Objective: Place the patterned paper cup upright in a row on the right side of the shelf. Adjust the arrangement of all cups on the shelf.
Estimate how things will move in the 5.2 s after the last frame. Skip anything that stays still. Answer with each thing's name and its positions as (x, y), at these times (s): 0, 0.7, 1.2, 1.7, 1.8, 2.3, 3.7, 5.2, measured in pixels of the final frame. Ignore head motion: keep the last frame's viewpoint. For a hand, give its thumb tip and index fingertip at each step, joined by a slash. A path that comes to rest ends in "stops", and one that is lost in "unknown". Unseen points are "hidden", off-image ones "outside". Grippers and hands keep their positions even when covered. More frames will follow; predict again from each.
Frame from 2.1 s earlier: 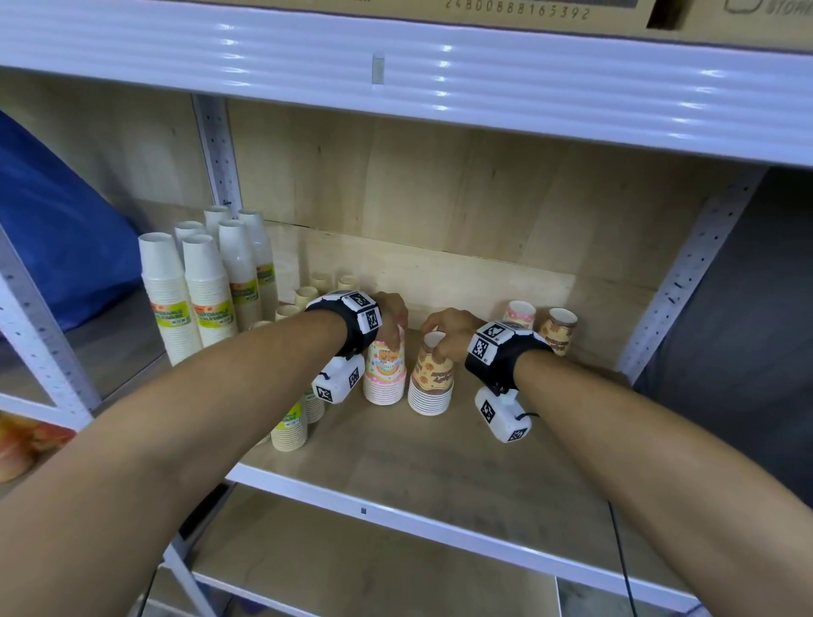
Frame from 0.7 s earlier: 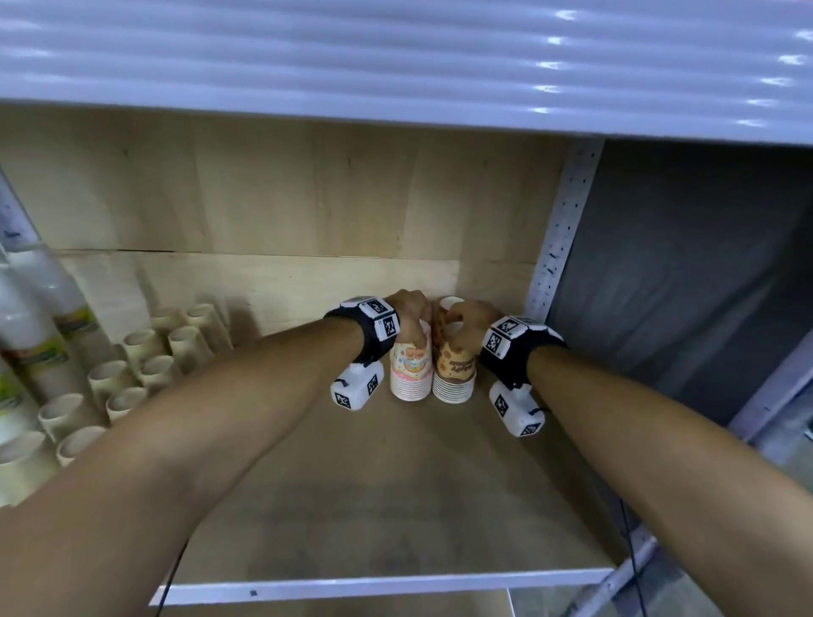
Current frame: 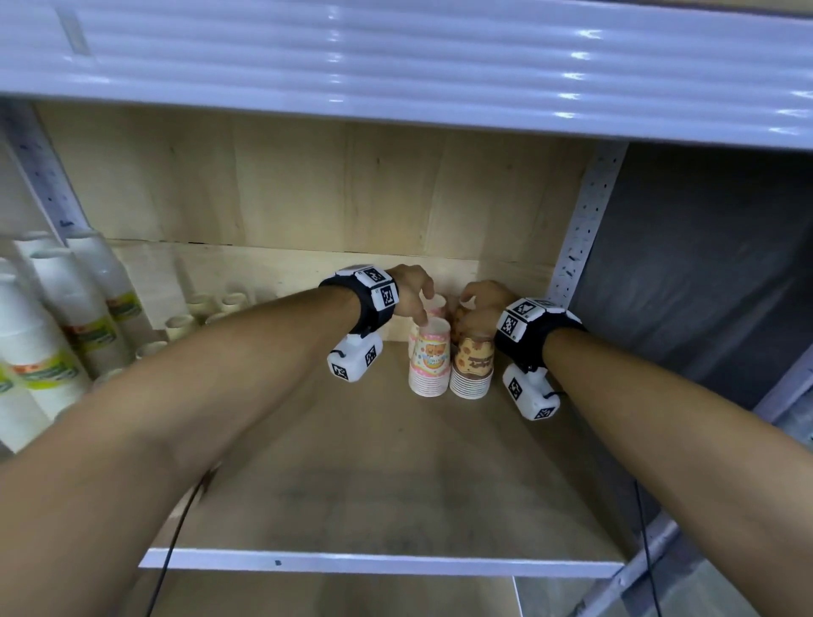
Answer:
brown patterned cup stack: (471, 364) (455, 365) (442, 365) stops
tan paper cup stack: hidden (94, 477) (94, 477) (89, 487) (88, 488) (113, 487) (318, 310) (298, 309)
tan paper cup stack: (119, 499) (119, 499) (119, 499) (104, 509) (106, 510) (140, 509) (343, 306) (302, 323)
left hand: (427, 320)/(431, 293) (177, 333)/(183, 310) (68, 419)/(90, 387) (83, 441)/(104, 407) (84, 443)/(106, 411) (117, 428)/(142, 402) (324, 285)/(330, 272) (251, 269)/(255, 253)
right hand: (463, 320)/(467, 306) (234, 329)/(232, 309) (104, 406)/(109, 385) (105, 448)/(116, 417) (107, 447)/(116, 414) (158, 430)/(164, 406) (364, 290)/(357, 282) (290, 267)/(287, 252)

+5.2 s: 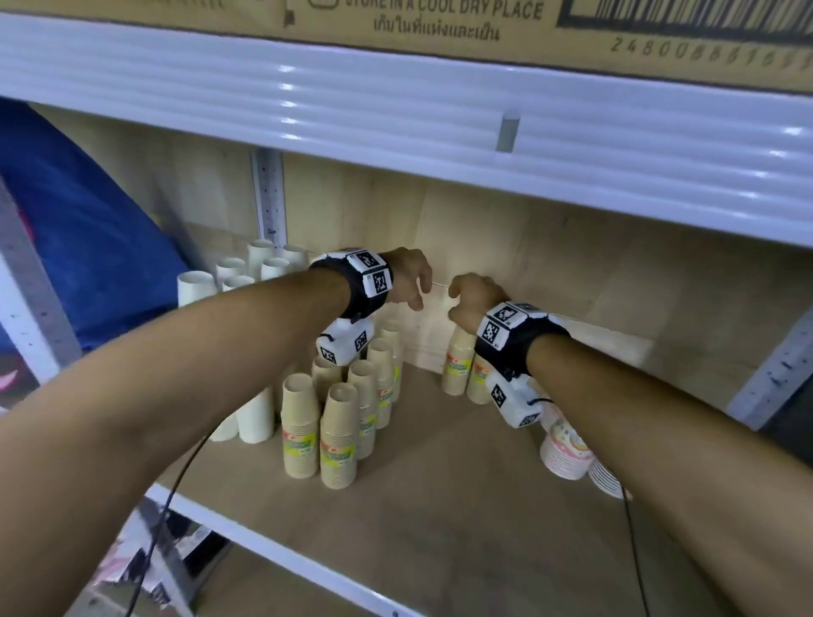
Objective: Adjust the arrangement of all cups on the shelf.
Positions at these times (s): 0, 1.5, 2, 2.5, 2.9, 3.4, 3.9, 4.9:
tan paper cup stack: (300, 426) (273, 471) (280, 480) (379, 447) (439, 388) (457, 373) (458, 374) (460, 383)
tan paper cup stack: (339, 436) (323, 467) (334, 472) (438, 441) (503, 402) (514, 383) stops
left hand: (422, 305)/(426, 289) (300, 404)/(313, 380) (306, 405)/(316, 384) (391, 380)/(399, 373) (447, 353)/(453, 339) (467, 348)/(470, 335) (470, 349)/(470, 337) (406, 312)/(400, 294)
right hand: (457, 310)/(454, 293) (324, 402)/(335, 383) (336, 414)/(342, 392) (446, 394)/(448, 366) (503, 363)/(505, 348) (523, 361)/(517, 347) (523, 343)/(521, 337) (454, 323)/(446, 307)

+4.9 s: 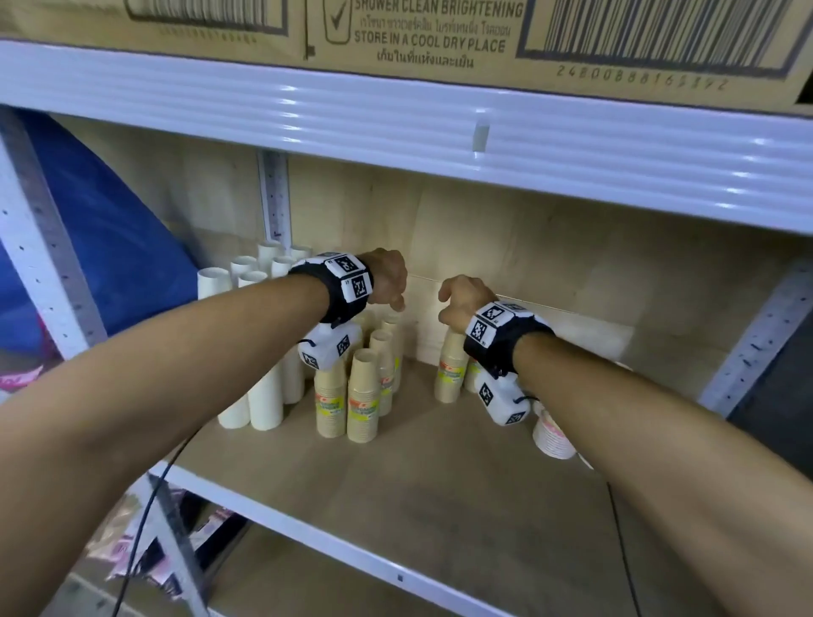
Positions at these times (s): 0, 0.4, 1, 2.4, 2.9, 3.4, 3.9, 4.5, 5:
tan paper cup stack: (330, 399) (330, 399) (326, 401) (443, 386) (483, 363) (483, 364) (473, 343) stops
tan paper cup stack: (363, 396) (363, 396) (359, 406) (485, 404) (508, 383) (510, 374) (499, 353) stops
tan paper cup stack: (381, 371) (381, 371) (381, 371) (381, 371) (381, 371) (381, 371) (381, 371) (381, 371) (363, 376)
left hand: (405, 302)/(399, 287) (352, 324)/(348, 310) (340, 358)/(340, 348) (452, 349)/(461, 337) (494, 342)/(495, 335) (498, 343)/(496, 336) (488, 325)/(488, 307) (379, 306)/(380, 290) (358, 339)/(361, 334)
right hand: (449, 313)/(442, 298) (378, 338)/(380, 332) (344, 361)/(354, 360) (488, 364)/(497, 358) (516, 354)/(521, 351) (505, 348)/(508, 346) (497, 329)/(503, 322) (393, 318)/(401, 305) (368, 347)/(372, 338)

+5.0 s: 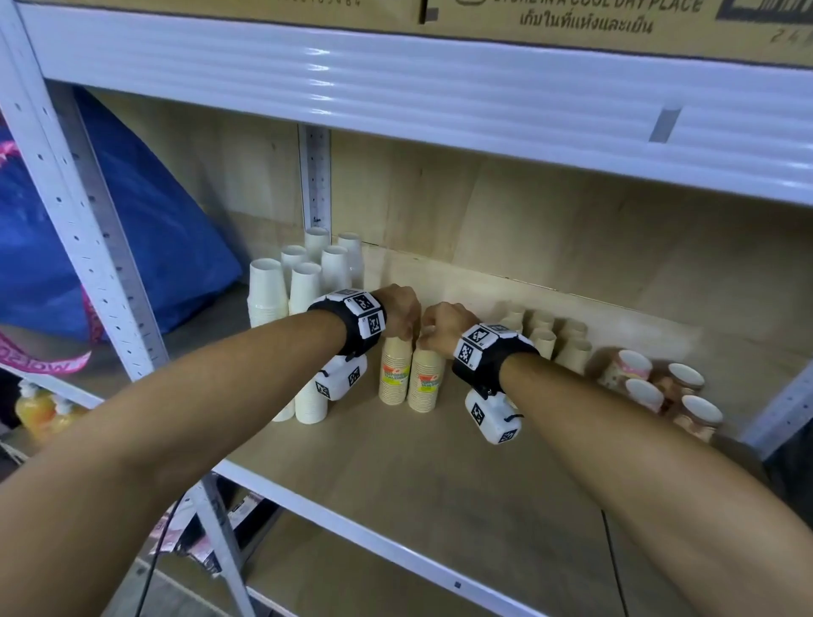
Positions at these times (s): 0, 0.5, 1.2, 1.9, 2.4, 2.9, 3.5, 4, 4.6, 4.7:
tan paper cup stack: (395, 370) (393, 373) (467, 384) (499, 388) (499, 386) (498, 399) stops
tan paper cup stack: (426, 378) (425, 379) (505, 401) (542, 399) (542, 395) stops
tan paper cup stack: hidden hidden hidden (411, 310) (411, 310) (411, 310) (411, 310) (407, 348) (416, 381) (424, 391)
tan paper cup stack: (438, 349) (438, 349) (438, 349) (438, 349) (438, 349) (438, 349) (438, 349) (435, 353) (455, 384) (465, 398)
left hand: (408, 334)/(410, 328) (404, 338)/(412, 325) (480, 348)/(490, 331) (513, 355)/(520, 347) (521, 351)/(523, 344) (479, 301)/(478, 284) (426, 304)/(426, 288) (412, 315)/(425, 304) (429, 339)/(437, 324) (438, 348)/(447, 334)
right hand: (420, 343)/(423, 333) (421, 346)/(427, 334) (501, 357)/(519, 350) (533, 363)/(538, 357) (531, 356)/(538, 357) (498, 304)/(516, 297) (427, 315)/(437, 294) (431, 329)/(434, 319) (459, 343)/(460, 328) (466, 355)/(469, 337)

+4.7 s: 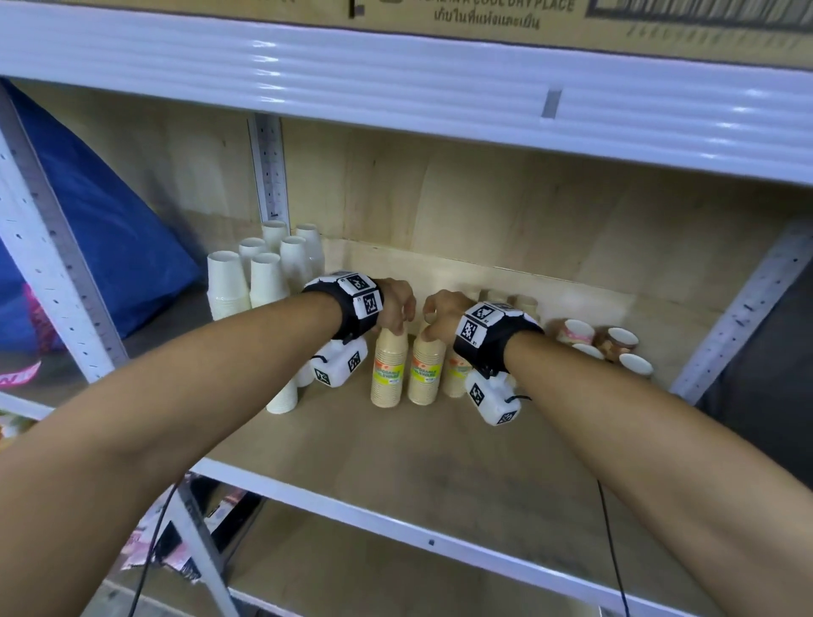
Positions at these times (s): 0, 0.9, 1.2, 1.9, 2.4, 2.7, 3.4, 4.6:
tan paper cup stack: (389, 369) (488, 388) stops
tan paper cup stack: (426, 369) (533, 396) (527, 385) (522, 379) (517, 386) stops
tall white cup stack: (229, 293) (229, 293) (229, 293) (229, 293) (229, 293) (229, 293) (211, 342) (306, 311)
tall white cup stack: (274, 333) (274, 333) (274, 333) (274, 333) (274, 333) (274, 333) (242, 347) (320, 310)
left hand: (399, 328)/(408, 315) (501, 353)/(510, 337) (505, 355)/(510, 341) (510, 357)/(514, 343) (480, 300)/(483, 279) (381, 242)/(381, 222) (223, 259)/(223, 240) (334, 251)/(341, 237)
right hand: (426, 332)/(428, 316) (539, 362)/(534, 347) (534, 355)/(534, 348) (522, 338)/(527, 327) (499, 295)/(503, 274) (407, 277)/(410, 260) (239, 268)/(253, 251) (344, 265)/(355, 242)

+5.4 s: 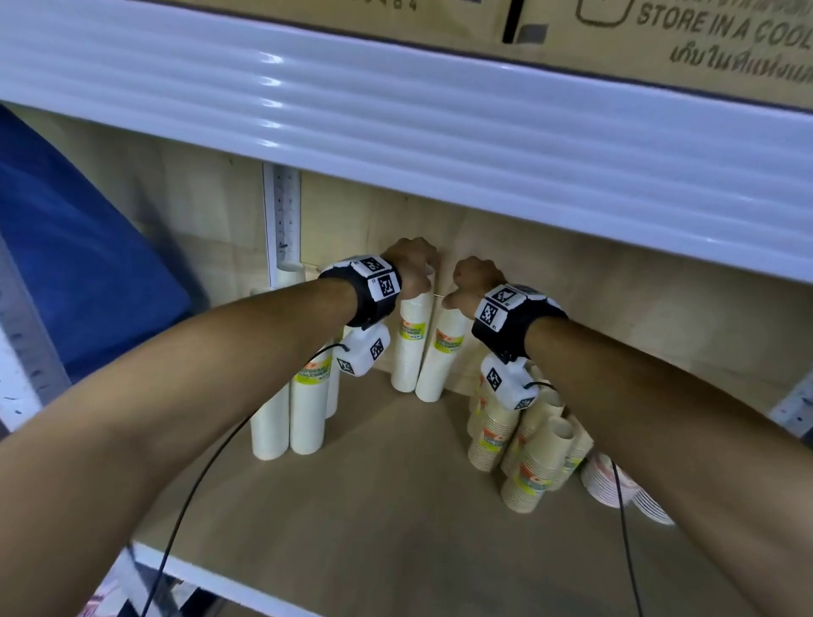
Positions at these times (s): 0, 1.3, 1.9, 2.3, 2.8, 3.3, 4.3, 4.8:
tall white cup stack: (410, 336) (423, 283) (423, 283) (423, 283) (423, 283) (423, 283) hidden hidden
tall white cup stack: (442, 346) (438, 401) (438, 401) (438, 401) (438, 401) hidden hidden hidden
tall white cup stack: (269, 401) (269, 401) (269, 401) (264, 390) (282, 391) (358, 376) (407, 353) (403, 353)
tall white cup stack: (310, 388) (310, 388) (310, 388) (313, 379) (331, 375) (401, 372) (437, 360) (436, 360)
left hand: (425, 282)/(434, 265) (346, 234)/(344, 212) (277, 296)/(267, 284) (288, 312)/(289, 292) (295, 306)/(297, 288) (377, 300)/(377, 287) (428, 293)/(431, 279) (431, 284)/(428, 261)
right hand: (440, 305)/(455, 285) (348, 257)/(359, 240) (297, 304)/(294, 296) (309, 323)/(298, 298) (325, 322)/(325, 290) (402, 318)/(404, 291) (445, 306)/(444, 285) (437, 288)/(441, 272)

